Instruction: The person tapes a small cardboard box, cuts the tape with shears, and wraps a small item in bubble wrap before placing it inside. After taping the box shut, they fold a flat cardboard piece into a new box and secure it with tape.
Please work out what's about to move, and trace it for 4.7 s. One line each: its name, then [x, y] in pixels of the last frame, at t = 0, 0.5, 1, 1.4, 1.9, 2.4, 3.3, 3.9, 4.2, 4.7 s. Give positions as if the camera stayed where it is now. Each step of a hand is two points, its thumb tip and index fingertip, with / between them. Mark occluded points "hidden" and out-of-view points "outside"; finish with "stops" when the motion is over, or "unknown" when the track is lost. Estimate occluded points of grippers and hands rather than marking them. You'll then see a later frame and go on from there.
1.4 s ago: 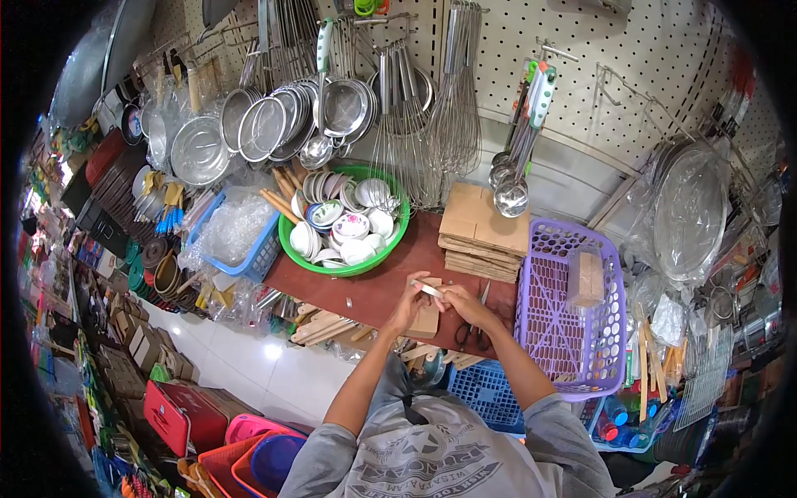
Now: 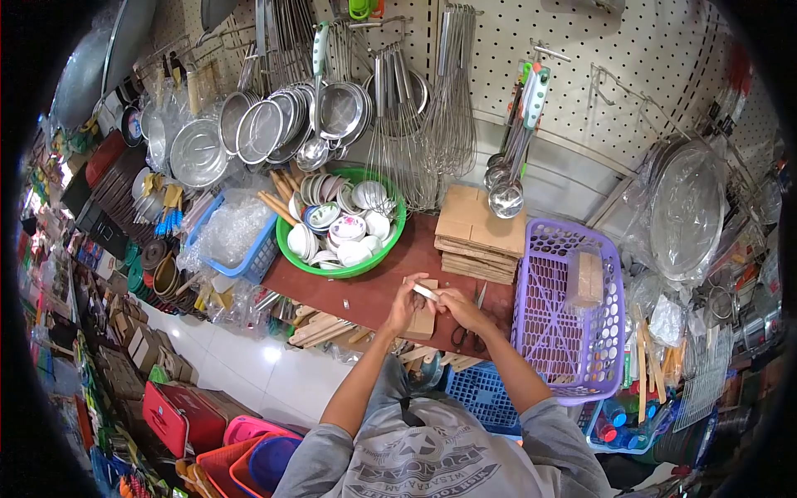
right hand: [437, 298]/[440, 311] [436, 293]/[439, 309] [436, 293]/[440, 309] [436, 296]/[442, 308] [436, 293]/[444, 305] [434, 294]/[441, 307] [426, 301]/[422, 285] [435, 294]/[430, 301] [437, 293]/[435, 303] [437, 297]/[435, 308]

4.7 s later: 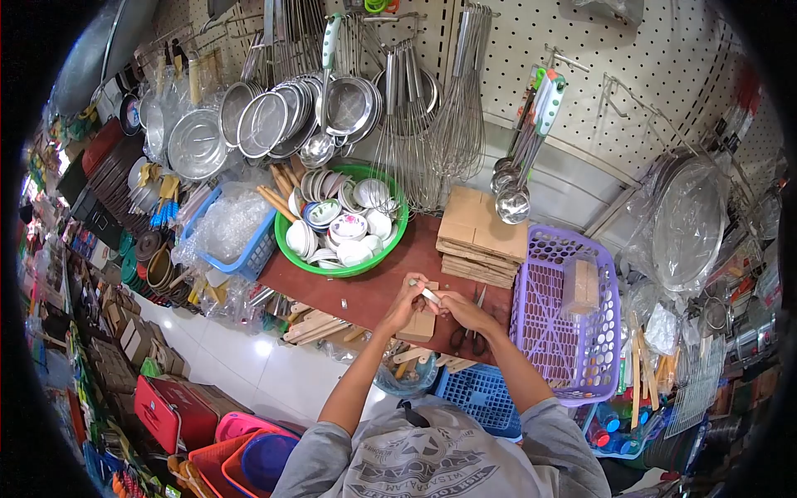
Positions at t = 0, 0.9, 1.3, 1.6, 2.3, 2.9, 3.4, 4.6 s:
left hand: [419, 280]/[426, 282] [418, 279]/[424, 283] [417, 278]/[423, 285] [417, 278]/[425, 285] [418, 278]/[424, 286] [417, 278]/[424, 289] [414, 271]/[429, 288] [404, 267]/[432, 286]
right hand: [439, 300]/[437, 311] [437, 301]/[437, 313] [436, 298]/[439, 312] [436, 296]/[437, 313] [437, 296]/[436, 313] [437, 300]/[435, 313] [443, 300]/[440, 286] [453, 297]/[455, 291]

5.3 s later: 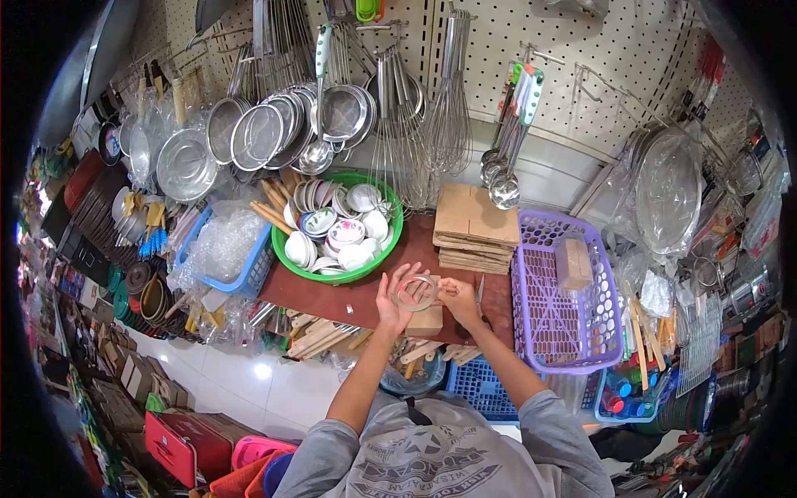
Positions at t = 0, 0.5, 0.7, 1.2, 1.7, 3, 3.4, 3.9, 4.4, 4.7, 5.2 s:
roll of clear tape: [416, 293] [402, 298] [395, 307] [405, 292] [408, 288] [407, 289] [407, 288] stops
left hand: [382, 272]/[410, 265] [417, 306]/[410, 293] [409, 317]/[404, 306] [413, 305]/[400, 288] [421, 310]/[399, 278] [419, 311]/[396, 279] [420, 312]/[396, 279] [421, 311]/[407, 276] [422, 310]/[412, 275] stops

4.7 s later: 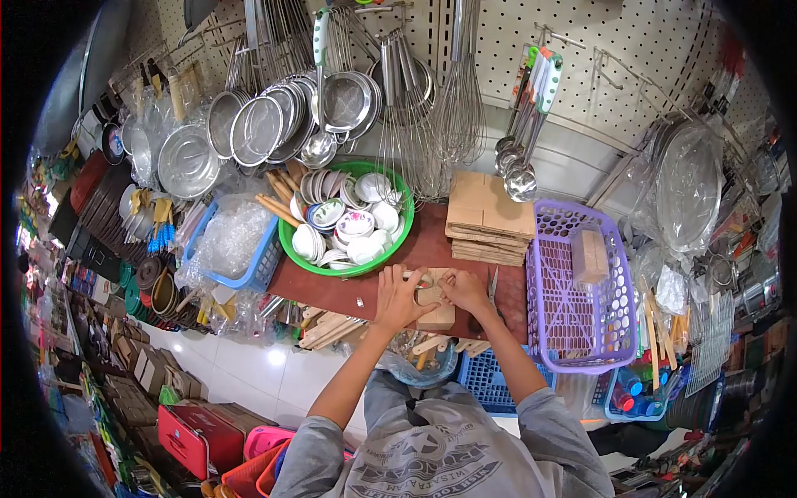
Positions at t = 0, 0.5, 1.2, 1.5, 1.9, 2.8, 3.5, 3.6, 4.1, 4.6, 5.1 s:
black-handled shears: [492, 298] [492, 298] [492, 298] [492, 298] [492, 298] [490, 296] [481, 309] [479, 306] [450, 258] stops
right hand: [439, 280]/[443, 286] [438, 287]/[445, 290] [438, 288]/[449, 283] [442, 285]/[459, 269] [444, 282]/[450, 268] [477, 308]/[493, 293] [476, 330]/[484, 321] [477, 329]/[483, 317] [445, 280]/[459, 264] stops

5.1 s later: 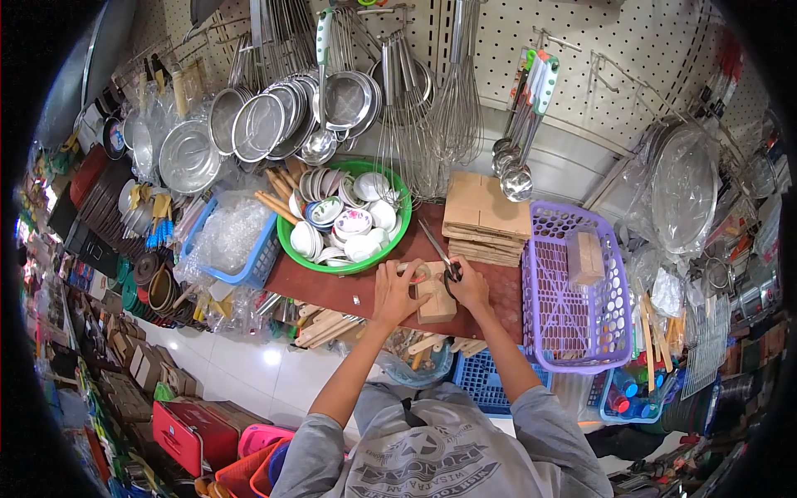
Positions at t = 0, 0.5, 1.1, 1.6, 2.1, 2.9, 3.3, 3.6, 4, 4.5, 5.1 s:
roll of clear tape: [415, 274] [411, 278] [409, 280] [408, 279] [407, 280] [404, 281] [401, 282] [399, 285] [404, 287] [388, 287] [388, 287]
black-handled shears: [443, 258] [454, 295] [440, 317] [432, 312] [432, 316] [473, 294] [466, 291] [462, 298] [460, 313] stops
left hand: [428, 295]/[421, 261] [422, 296]/[418, 262] [421, 296]/[417, 262] [421, 297]/[415, 262] [421, 297]/[413, 263] [424, 297]/[409, 270] [425, 297]/[404, 271] [425, 296]/[412, 263] [429, 296]/[419, 280] [433, 281]/[417, 282] [431, 279]/[415, 280]
right hand: [439, 276]/[452, 265] [453, 303]/[457, 311] [443, 318]/[443, 335] [434, 312]/[433, 331] [428, 319]/[432, 336] [467, 305]/[481, 307] [473, 313]/[480, 303] [466, 310]/[474, 304] [446, 276]/[456, 277] [438, 278]/[454, 277] [439, 278]/[454, 276]

